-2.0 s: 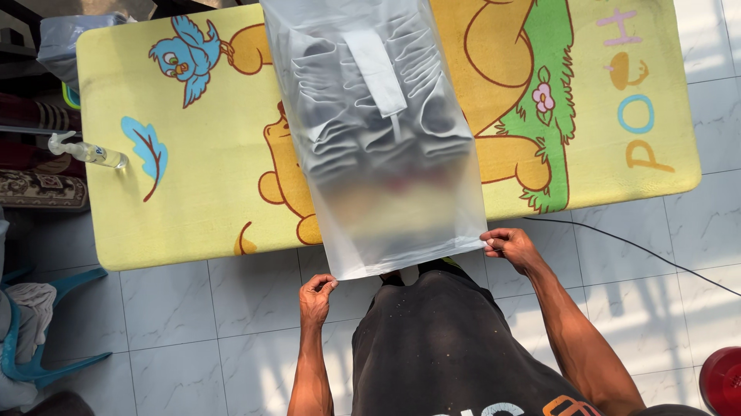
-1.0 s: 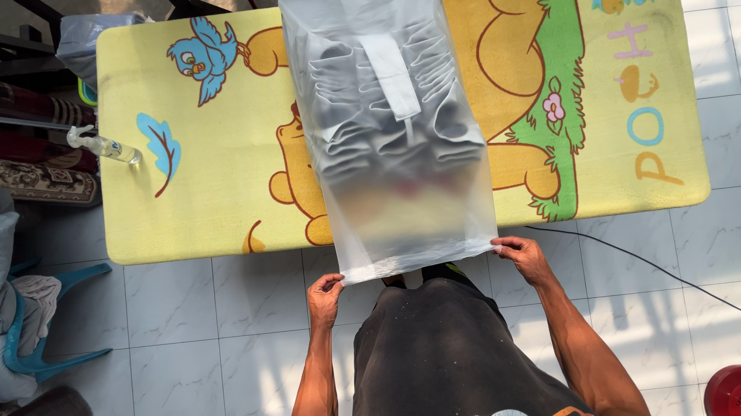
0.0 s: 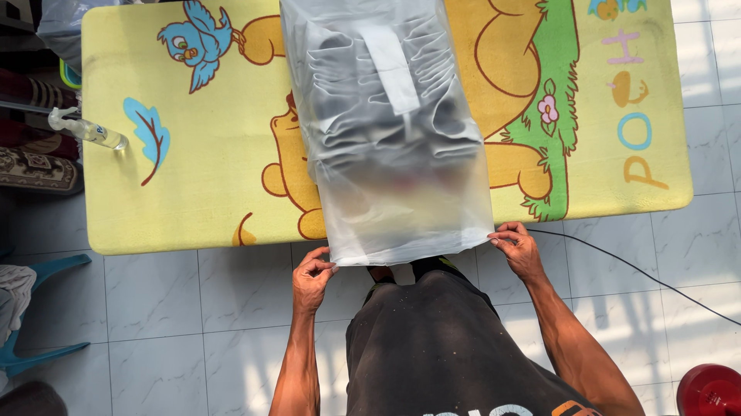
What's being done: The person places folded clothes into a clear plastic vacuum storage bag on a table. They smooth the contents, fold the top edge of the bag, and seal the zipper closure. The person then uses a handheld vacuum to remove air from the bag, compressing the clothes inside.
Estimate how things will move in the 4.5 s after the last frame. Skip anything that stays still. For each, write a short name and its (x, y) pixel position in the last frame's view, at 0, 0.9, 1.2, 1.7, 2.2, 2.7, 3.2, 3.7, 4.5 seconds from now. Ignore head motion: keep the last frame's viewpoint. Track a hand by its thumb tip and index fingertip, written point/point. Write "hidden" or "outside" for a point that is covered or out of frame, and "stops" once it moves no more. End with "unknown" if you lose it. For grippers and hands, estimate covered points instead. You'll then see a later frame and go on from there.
right hand: (491, 240)/(488, 237) (494, 242)/(489, 238) (491, 243)/(487, 240) (493, 244)/(489, 242) (491, 240)/(487, 239) (490, 231)/(484, 230) (492, 233)/(487, 232) (485, 228)/(483, 225) (484, 226)/(482, 228)

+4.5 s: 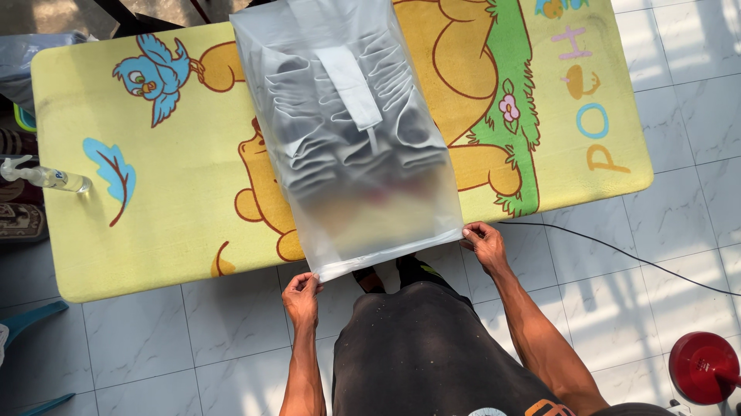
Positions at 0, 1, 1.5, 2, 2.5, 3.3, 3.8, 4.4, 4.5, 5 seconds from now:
translucent plastic bag of folded clothes: (352, 136) (358, 137) stops
left hand: (315, 273)/(316, 273) (321, 272)/(320, 273) (320, 276)/(327, 270) (327, 284)/(327, 268) (326, 278)/(326, 267) (324, 266)/(327, 269) (323, 274)/(326, 271) (334, 265)/(329, 266) stops

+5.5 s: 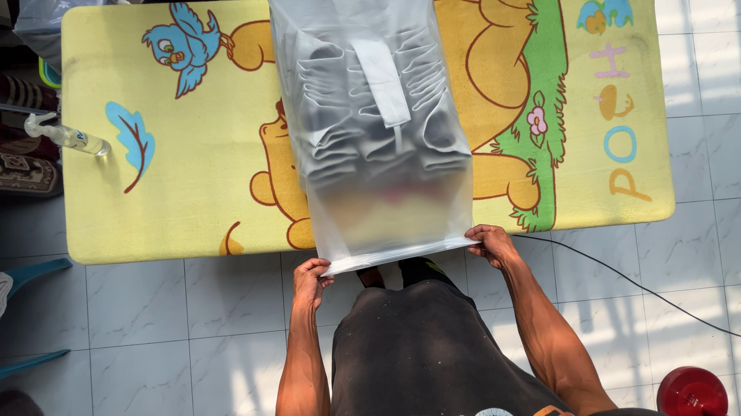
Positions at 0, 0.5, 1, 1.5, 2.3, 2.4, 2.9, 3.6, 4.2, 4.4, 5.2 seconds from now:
translucent plastic bag of folded clothes: (377, 132) (380, 134) (384, 132) (380, 127) (375, 129) (374, 129) (379, 128) (358, 131) (495, 91) (524, 86) (602, 166)
left hand: (328, 261)/(329, 259) (331, 265)/(336, 263) (325, 275)/(336, 262) (332, 262)/(335, 260) (325, 256)/(327, 259) (325, 256)/(327, 260) (328, 255)/(330, 261) (342, 276)/(346, 281) (537, 226)/(542, 229) (584, 217)/(590, 220) (715, 226)/(715, 225)
right hand: (471, 234)/(465, 233) (474, 235)/(465, 237) (484, 240)/(466, 235) (464, 230)/(459, 228) (466, 222)/(464, 228) (466, 221)/(465, 227) (470, 217)/(468, 223) (479, 206)/(477, 208) (632, 85)/(625, 90) (668, 65)/(660, 71) (668, 65)/(660, 70)

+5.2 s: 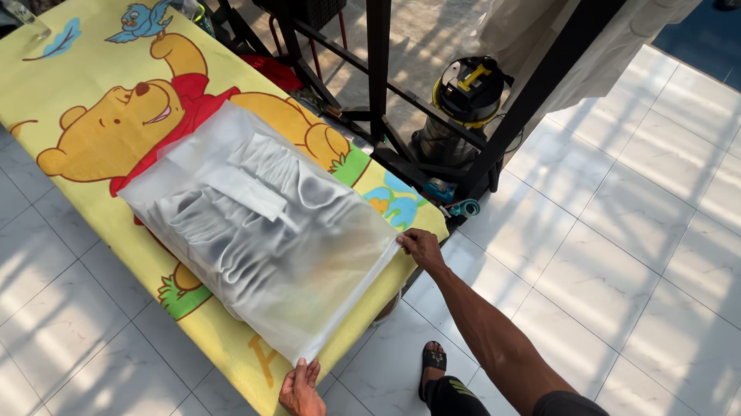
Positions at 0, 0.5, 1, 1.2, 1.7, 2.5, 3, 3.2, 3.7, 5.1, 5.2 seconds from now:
translucent plastic bag of folded clothes: (264, 217) (296, 217) (307, 197) (307, 198) (336, 202) (361, 282) (355, 282) stops
left hand: (298, 343)/(303, 347) (317, 327)/(323, 330) (315, 332)/(321, 332) (316, 331)/(321, 330) (322, 320)/(324, 322) (323, 354)/(323, 352) (330, 361)/(328, 364) (331, 364)/(330, 366) (327, 358)/(328, 361) (336, 356)/(337, 354) (333, 356)/(336, 353)
right hand: (395, 225)/(396, 229) (416, 225)/(419, 230) (434, 235)/(436, 241) (432, 233)/(435, 239) (448, 230)/(451, 236) (436, 272)/(428, 254) (435, 257)/(431, 253) (436, 253)/(437, 243) (437, 249)/(431, 249) (430, 254)/(425, 255) (430, 254)/(426, 255)

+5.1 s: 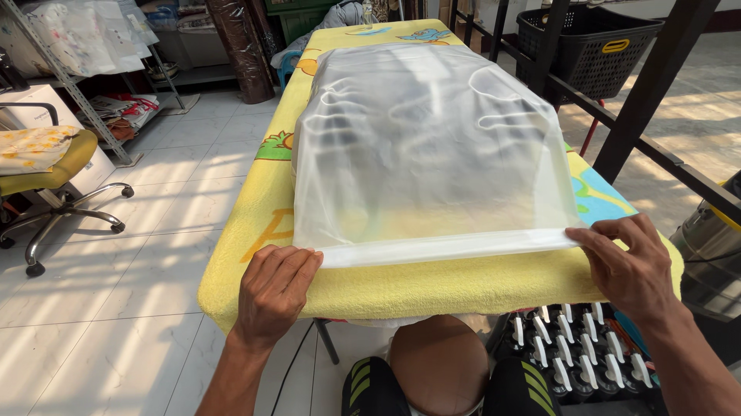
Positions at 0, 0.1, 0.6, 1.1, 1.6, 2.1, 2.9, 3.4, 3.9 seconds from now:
translucent plastic bag of folded clothes: (426, 148) (426, 147) (426, 141) (427, 135) (423, 136) stops
left hand: (313, 264)/(318, 254) (308, 263)/(317, 255) (305, 247)/(309, 239) (298, 244)/(293, 229) (290, 236)/(294, 233) (303, 244)/(300, 238) (309, 245)/(308, 223) (302, 238)/(309, 227) (298, 240)/(314, 227)
right hand: (577, 244)/(569, 235) (579, 244)/(570, 235) (584, 224)/(575, 218) (593, 210)/(594, 203) (594, 206)/(600, 194) (594, 212)/(598, 205) (561, 221)/(566, 197) (566, 212)/(556, 205) (566, 211)/(553, 202)

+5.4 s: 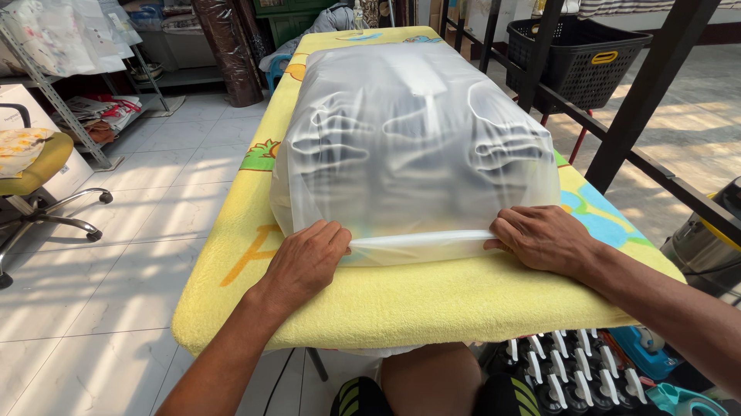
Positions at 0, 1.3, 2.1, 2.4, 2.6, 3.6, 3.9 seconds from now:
translucent plastic bag of folded clothes: (412, 148) (412, 141) (413, 142) (414, 143) (414, 142) (412, 133) (416, 132)
left hand: (343, 248)/(338, 251) (342, 241)/(338, 239) (336, 251)/(338, 222) (331, 241)/(333, 224) (328, 235)/(331, 224) (335, 202)/(327, 204) (344, 200)/(330, 204)
right hand: (490, 246)/(507, 237) (502, 230)/(515, 222) (506, 226)/(506, 204) (504, 223)/(502, 207) (505, 220)/(504, 210) (501, 190)/(504, 181) (503, 185)/(502, 179)

